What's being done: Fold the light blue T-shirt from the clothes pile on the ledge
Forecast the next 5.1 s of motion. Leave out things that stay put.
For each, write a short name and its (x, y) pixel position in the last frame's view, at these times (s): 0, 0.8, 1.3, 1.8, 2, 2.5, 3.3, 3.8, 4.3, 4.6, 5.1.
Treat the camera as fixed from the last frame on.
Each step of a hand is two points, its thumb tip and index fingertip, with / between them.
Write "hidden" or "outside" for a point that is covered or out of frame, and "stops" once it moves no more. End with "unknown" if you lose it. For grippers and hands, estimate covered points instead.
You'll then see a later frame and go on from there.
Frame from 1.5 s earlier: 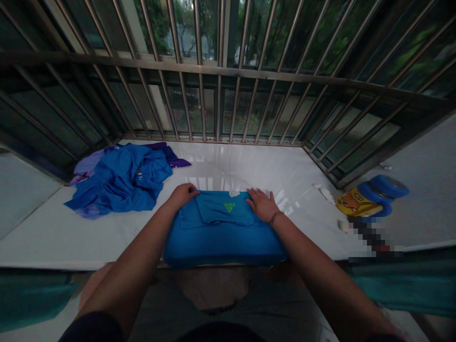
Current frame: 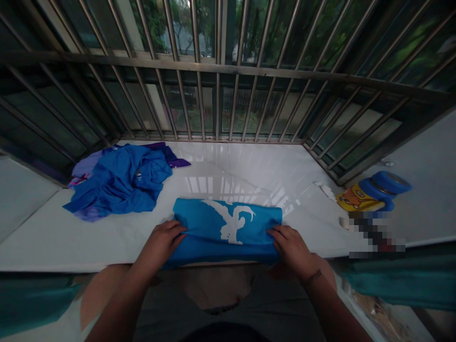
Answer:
light blue T-shirt: (227, 233) (226, 232) (227, 232) (226, 225) (225, 225) (224, 223) (225, 223) (224, 224) (224, 225) (229, 207) (231, 213)
left hand: (184, 233)/(188, 230) (189, 218)/(194, 210) (202, 215)/(198, 200) (204, 200)/(200, 187) (194, 191)/(190, 182) (184, 191)/(179, 194) (179, 198)/(174, 197) (192, 187)/(195, 181) (198, 189)/(194, 186) (193, 176)/(192, 176) (193, 219)/(196, 211)
right hand: (273, 238)/(266, 231) (274, 215)/(271, 204) (252, 218)/(255, 201) (247, 203)/(250, 190) (252, 199)/(254, 189) (270, 190)/(270, 193) (272, 193)/(277, 191) (257, 198)/(255, 192) (257, 190)/(256, 186) (263, 176)/(262, 175) (275, 210)/(270, 206)

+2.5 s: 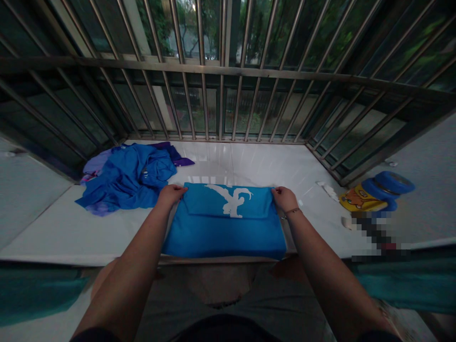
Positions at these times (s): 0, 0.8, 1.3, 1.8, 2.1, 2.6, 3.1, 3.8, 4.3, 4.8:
light blue T-shirt: (227, 221) (228, 221) (227, 222) (226, 223) (231, 205) (234, 211) (233, 212) (232, 220) stops
left hand: (188, 189)/(183, 192) (183, 196)/(179, 195) (196, 185)/(199, 180) (201, 187)/(198, 185) (197, 175)/(196, 175) (197, 216)/(200, 209) (190, 225)/(194, 224) (185, 233)/(188, 230) (186, 218)/(181, 211) (180, 230)/(174, 224)
right hand: (272, 190)/(272, 193) (274, 193)/(279, 191) (259, 197)/(257, 192) (259, 190)/(259, 186) (265, 176)/(264, 175) (277, 209)/(272, 205) (282, 224)/(273, 217) (281, 249)/(273, 238) (272, 222)/(281, 214) (277, 215)/(285, 216)

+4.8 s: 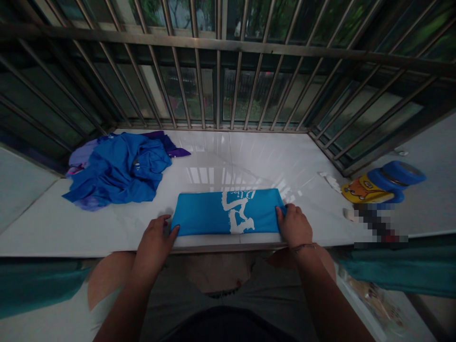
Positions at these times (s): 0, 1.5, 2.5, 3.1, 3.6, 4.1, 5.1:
light blue T-shirt: (229, 212) (230, 203) (233, 204) (231, 224) (229, 224) (230, 205) (228, 206)
left hand: (177, 224)/(171, 217) (182, 220)/(188, 220) (191, 199)/(192, 196) (164, 263)/(170, 249) (161, 256)/(163, 248) (186, 189)/(179, 192) (180, 193)/(176, 192)
right hand: (278, 207)/(286, 208) (286, 211)/(276, 203) (276, 195)/(274, 192) (292, 252)/(286, 247) unknown

